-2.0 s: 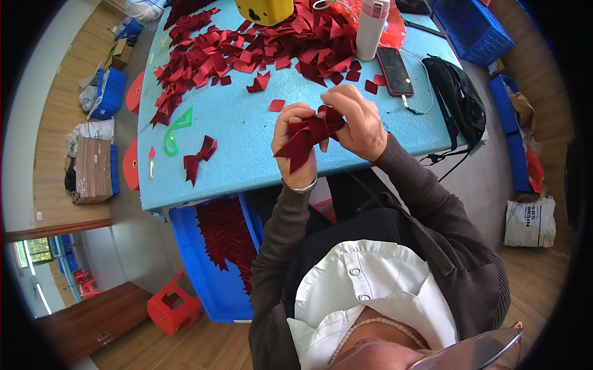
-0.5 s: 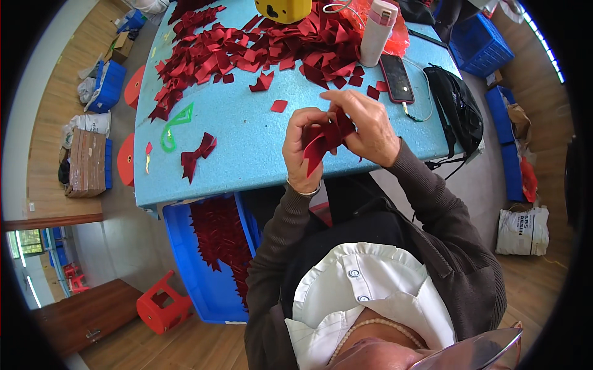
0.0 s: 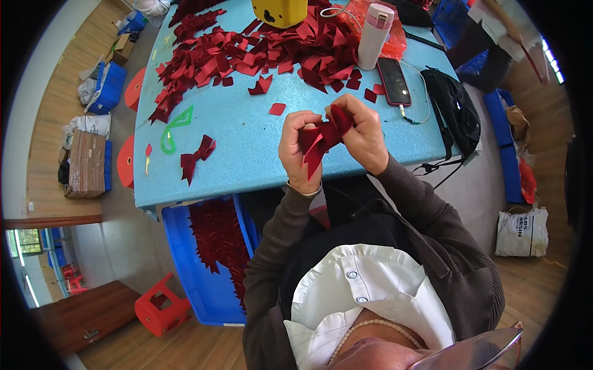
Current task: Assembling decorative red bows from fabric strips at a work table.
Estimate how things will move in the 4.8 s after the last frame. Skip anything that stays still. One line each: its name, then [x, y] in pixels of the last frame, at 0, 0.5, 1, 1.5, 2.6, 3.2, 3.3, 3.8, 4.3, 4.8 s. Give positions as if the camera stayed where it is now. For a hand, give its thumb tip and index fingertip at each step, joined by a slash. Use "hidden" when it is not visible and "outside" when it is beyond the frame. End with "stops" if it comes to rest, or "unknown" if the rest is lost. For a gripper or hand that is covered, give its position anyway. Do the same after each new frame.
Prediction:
dark red ribbon bow: [329, 132] [340, 129] [336, 121] [339, 116] [340, 103] [339, 106] [336, 107] [390, 158] [279, 229] [204, 260]
left hand: [317, 127]/[313, 115] [341, 134]/[343, 117] [326, 123]/[319, 103] [328, 124]/[329, 114] [333, 109]/[331, 100] [333, 111]/[324, 100] [329, 110]/[315, 95] [379, 164]/[382, 148] [269, 234]/[264, 226] [197, 266]/[189, 262]
right hand: [336, 115]/[332, 114] [348, 110]/[343, 107] [344, 102]/[339, 108] [353, 102]/[347, 102] [346, 90]/[346, 83] [345, 92]/[345, 85] [343, 95]/[343, 87] [401, 156]/[401, 141] [301, 233]/[294, 212] [216, 254]/[207, 246]

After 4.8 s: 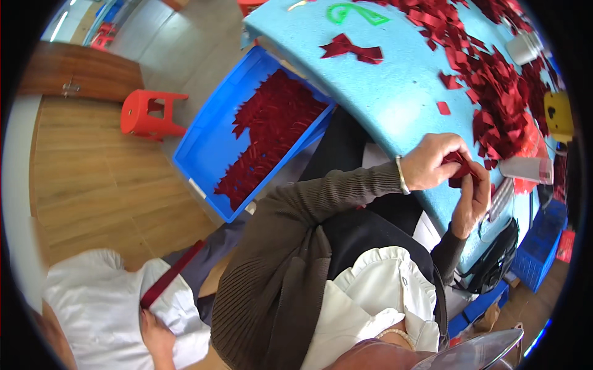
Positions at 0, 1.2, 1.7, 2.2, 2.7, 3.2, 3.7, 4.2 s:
dark red ribbon bow: [461, 168] [540, 184] [543, 184] [540, 186] [537, 186] [537, 185] [537, 184] [539, 181]
left hand: [457, 165]/[466, 156] [540, 186]/[542, 172] [537, 190]/[536, 183] [535, 178]/[534, 181] [530, 191]/[531, 181] [530, 188]/[535, 175] [532, 181]/[541, 173] [539, 186]/[546, 178]
right hand: [466, 177]/[471, 162] [540, 187]/[538, 181] [544, 185]/[544, 180] [543, 188]/[543, 184] [541, 187]/[541, 183] [539, 187]/[539, 182] [538, 186]/[539, 181] [537, 179]/[537, 176]

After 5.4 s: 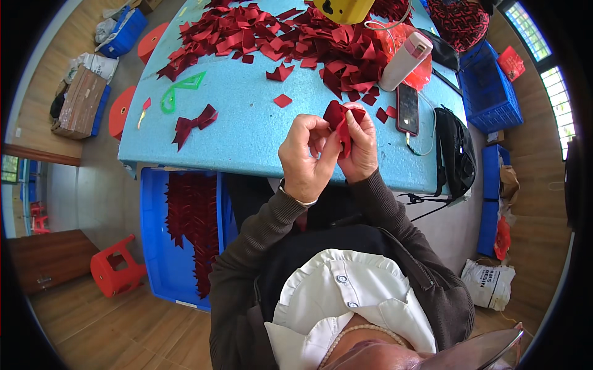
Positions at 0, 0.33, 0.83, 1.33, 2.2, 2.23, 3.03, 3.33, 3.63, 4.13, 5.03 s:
dark red ribbon bow: [341, 123] [343, 123] [346, 121] [351, 116] [349, 106] [350, 107] [374, 118] [385, 123] [382, 120] [368, 119] [369, 125]
left hand: [336, 133]/[324, 127] [336, 128]/[327, 115] [345, 122]/[327, 107] [351, 116]/[348, 102] [346, 114]/[341, 98] [346, 113]/[341, 98] [359, 108]/[362, 104] [372, 108]/[379, 109] [368, 101]/[376, 107] [355, 105]/[356, 100] [354, 105]/[357, 106]
right hand: [349, 107]/[348, 104] [353, 112]/[353, 108] [357, 119]/[362, 110] [363, 115]/[367, 109] [348, 133]/[353, 116] [349, 135]/[354, 118] [399, 149]/[402, 135] [400, 135]/[400, 116] [397, 129]/[400, 110] [363, 146]/[363, 143] [392, 133]/[399, 113]

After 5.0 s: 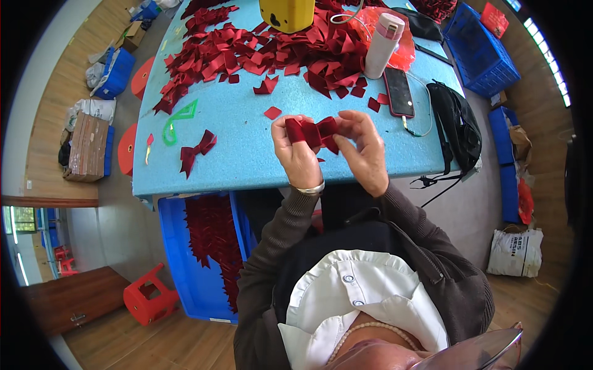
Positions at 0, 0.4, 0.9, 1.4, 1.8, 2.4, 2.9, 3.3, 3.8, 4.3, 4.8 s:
dark red ribbon bow: [312, 133] [312, 128] [305, 127] [306, 125] [304, 125] [304, 124] [307, 121] [311, 124] [315, 120] [319, 119] [322, 118]
left hand: [291, 119]/[297, 118] [296, 117]/[297, 115] [290, 119]/[289, 115] [284, 115]/[284, 112] [286, 114]/[293, 113] [282, 114]/[292, 116] [285, 110]/[295, 114] [290, 112]/[299, 116] [296, 107]/[308, 112] [304, 98]/[312, 107] [296, 98]/[316, 112]
right hand: [342, 133]/[342, 112] [333, 129]/[327, 102] [328, 123]/[313, 99] [325, 116]/[318, 100] [326, 118]/[316, 102] [321, 117]/[315, 104] [321, 111]/[318, 104] [324, 110]/[321, 104] [328, 104]/[324, 95] [328, 102]/[327, 102] [328, 98]/[332, 106]

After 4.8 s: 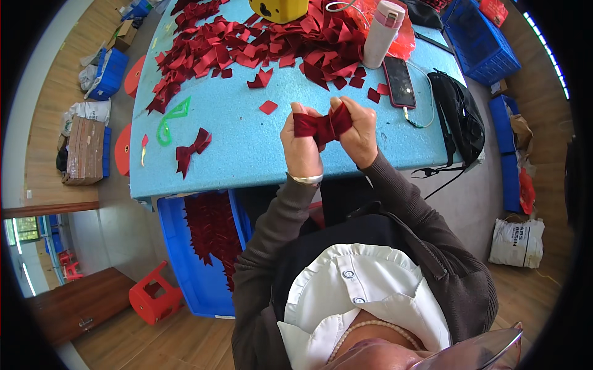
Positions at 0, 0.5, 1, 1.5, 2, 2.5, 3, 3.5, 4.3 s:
dark red ribbon bow: [323, 127] [319, 130] [311, 133] [316, 136] [316, 133] [303, 127] [304, 137] [302, 139] [294, 124]
left hand: [292, 105]/[317, 119] [302, 109]/[318, 121] [287, 114]/[302, 130] [294, 118]/[305, 134] [304, 116]/[308, 127] [283, 107]/[295, 118] [284, 118]/[298, 131] [279, 121]/[295, 130] [278, 106]/[291, 118]
right hand: [330, 103]/[335, 112] [320, 111]/[324, 117] [316, 111]/[321, 122] [320, 118]/[329, 122] [320, 115]/[325, 118] [311, 115]/[311, 114] [315, 122]/[316, 120] [311, 122]/[314, 123] [306, 112]/[301, 110]

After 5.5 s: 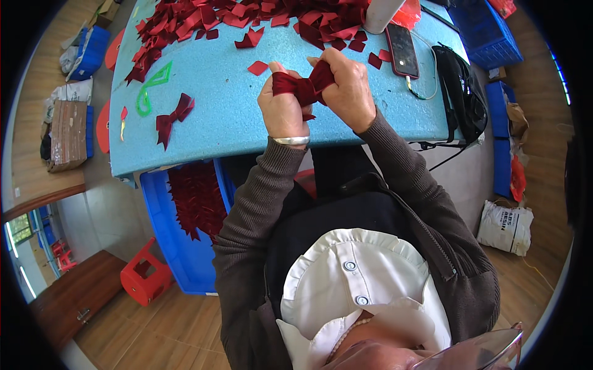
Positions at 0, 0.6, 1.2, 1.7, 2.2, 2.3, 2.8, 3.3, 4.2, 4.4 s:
dark red ribbon bow: [306, 90] [315, 82] [340, 83] [367, 84] [359, 83] [353, 84] [335, 84] [337, 80] [315, 79] [309, 79]
left hand: [271, 63]/[297, 79] [294, 52]/[313, 75] [307, 51]/[331, 74] [332, 48]/[357, 69] [310, 50]/[345, 66] [302, 52]/[340, 68] [284, 60]/[318, 72] [289, 54]/[324, 70] [262, 59]/[299, 70] [255, 59]/[290, 69]
right hand: [323, 71]/[324, 66] [329, 64]/[330, 61] [356, 71]/[356, 70] [376, 65]/[376, 69] [374, 59]/[378, 71] [371, 62]/[375, 72] [349, 62]/[356, 74] [352, 59]/[355, 70] [332, 49]/[327, 72] [325, 48]/[320, 70]

